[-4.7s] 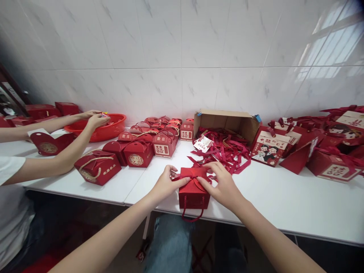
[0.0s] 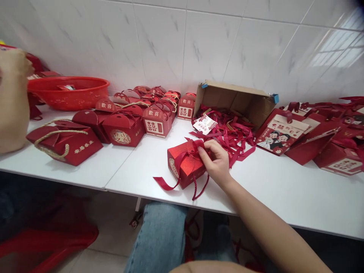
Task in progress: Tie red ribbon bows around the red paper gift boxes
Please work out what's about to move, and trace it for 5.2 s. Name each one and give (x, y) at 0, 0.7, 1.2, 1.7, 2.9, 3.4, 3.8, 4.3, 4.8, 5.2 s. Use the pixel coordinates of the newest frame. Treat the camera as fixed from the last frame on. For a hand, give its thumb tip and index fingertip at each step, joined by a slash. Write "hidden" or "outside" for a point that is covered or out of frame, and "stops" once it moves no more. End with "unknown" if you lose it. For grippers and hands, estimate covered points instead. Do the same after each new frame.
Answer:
red gift box with red cord handle: (185, 165) (187, 163) (185, 159) (186, 158) (193, 167) (197, 169) (200, 171) (197, 174) stops
red satin ribbon: (189, 153) (191, 151) (191, 151) (193, 150) (193, 153) (194, 153) (198, 145) (196, 151) (198, 153) (194, 152)
right hand: (201, 148)/(200, 152) (201, 148)/(200, 151) (201, 148)/(201, 151) (203, 148)/(204, 153) (201, 149)/(202, 150) (199, 150)/(200, 151) (198, 155)/(193, 156) (197, 149)/(200, 154) (200, 147)/(209, 151) (195, 148)/(201, 148)

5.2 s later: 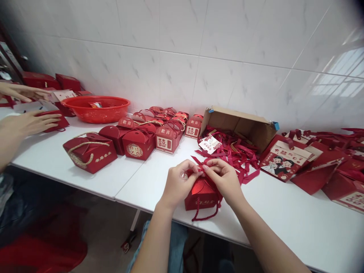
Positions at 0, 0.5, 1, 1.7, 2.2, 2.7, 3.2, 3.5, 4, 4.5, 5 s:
red gift box with red cord handle: (202, 193) (200, 190) (201, 189) (198, 189) (196, 192) (199, 197) (199, 197) (199, 197) (199, 198) stops
red satin ribbon: (201, 170) (198, 169) (201, 168) (201, 169) (200, 175) (203, 179) (201, 183) (202, 183) (202, 188) (202, 188) (202, 185)
left hand: (199, 172)/(198, 175) (194, 170)/(193, 172) (195, 169)/(197, 168) (192, 168)/(194, 165) (193, 172)/(197, 173) (196, 178)/(200, 181) (193, 178)/(200, 181) (192, 178)/(198, 180) (192, 180)/(196, 182) (201, 179)/(201, 184) (199, 173)/(195, 181)
right hand: (202, 166)/(207, 167) (197, 167)/(194, 170) (202, 171)/(199, 174) (200, 167)/(199, 171) (204, 170)/(201, 171) (210, 169)/(211, 174) (207, 178)/(203, 180) (210, 177)/(197, 180) (218, 182)/(198, 194) (217, 183)/(199, 195) (213, 178)/(201, 185)

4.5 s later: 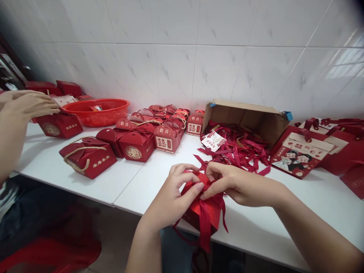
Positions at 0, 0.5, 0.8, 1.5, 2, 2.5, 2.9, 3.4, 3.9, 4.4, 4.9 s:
red gift box with red cord handle: (201, 207) (201, 209) (202, 209) (202, 210) (204, 209) (203, 210) (204, 210) (204, 209) (205, 211) (209, 210) (211, 209)
red satin ribbon: (204, 194) (203, 191) (205, 190) (208, 189) (208, 192) (209, 191) (210, 191) (209, 191) (210, 192) (214, 191) (214, 189)
left hand: (202, 184)/(202, 189) (199, 177)/(195, 187) (206, 179)/(193, 189) (207, 185)/(200, 194) (207, 186)/(203, 192) (208, 183)/(204, 192) (210, 184)/(204, 191) (210, 184)/(205, 191) (212, 186)/(204, 193) (215, 191)/(200, 195) (217, 189)/(205, 193)
right hand: (221, 188)/(200, 202) (216, 182)/(202, 191) (213, 181)/(213, 179) (216, 175)/(218, 171) (213, 185)/(220, 182) (213, 187)/(222, 183) (215, 187)/(223, 185) (216, 189)/(226, 190) (218, 184)/(231, 186) (223, 183)/(237, 182) (224, 183)/(238, 180)

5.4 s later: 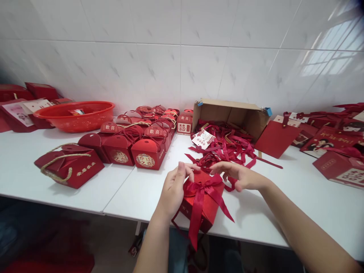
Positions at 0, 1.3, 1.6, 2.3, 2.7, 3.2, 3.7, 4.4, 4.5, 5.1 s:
red gift box with red cord handle: (201, 202) (306, 157) stops
red satin ribbon: (203, 188) (305, 145) stops
red gift box with gold rope handle: (69, 165) (69, 165) (69, 165) (70, 179) (178, 185) (179, 184) stops
left hand: (184, 162)/(192, 185) (176, 159)/(176, 161) (161, 161)/(154, 159) (84, 184)/(51, 158) (178, 198)/(166, 189) (184, 232)/(175, 233) (172, 171)/(165, 160) (172, 172)/(168, 164) (172, 172)/(168, 164) (172, 176)/(177, 167)
right hand: (236, 189)/(211, 170) (292, 150)/(329, 165) (256, 148)/(281, 142) (244, 153)/(256, 142) (245, 152)/(248, 146) (233, 153)/(230, 156) (227, 161)/(230, 162) (233, 178)/(227, 174) (232, 177)/(227, 174) unknown

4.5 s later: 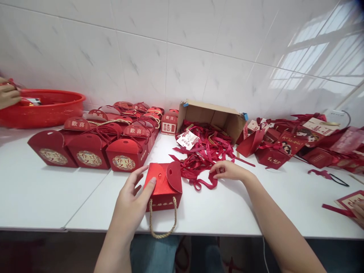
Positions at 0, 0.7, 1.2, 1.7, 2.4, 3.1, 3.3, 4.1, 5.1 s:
red gift box with gold rope handle: (163, 187) (164, 189) (163, 195) (164, 195) (166, 195) (165, 196) (164, 197) (162, 196) (167, 201)
red satin ribbon: (212, 182) (207, 186) (199, 194) (206, 201) (208, 203) (207, 205) (206, 204) (205, 184) (188, 205)
left hand: (154, 176)/(150, 168) (155, 180)/(160, 170) (151, 187)/(162, 174) (159, 186)/(163, 173) (163, 193)/(162, 179) (160, 185)/(163, 186) (157, 184)/(159, 185) (151, 190)/(153, 170) (141, 179)/(146, 176)

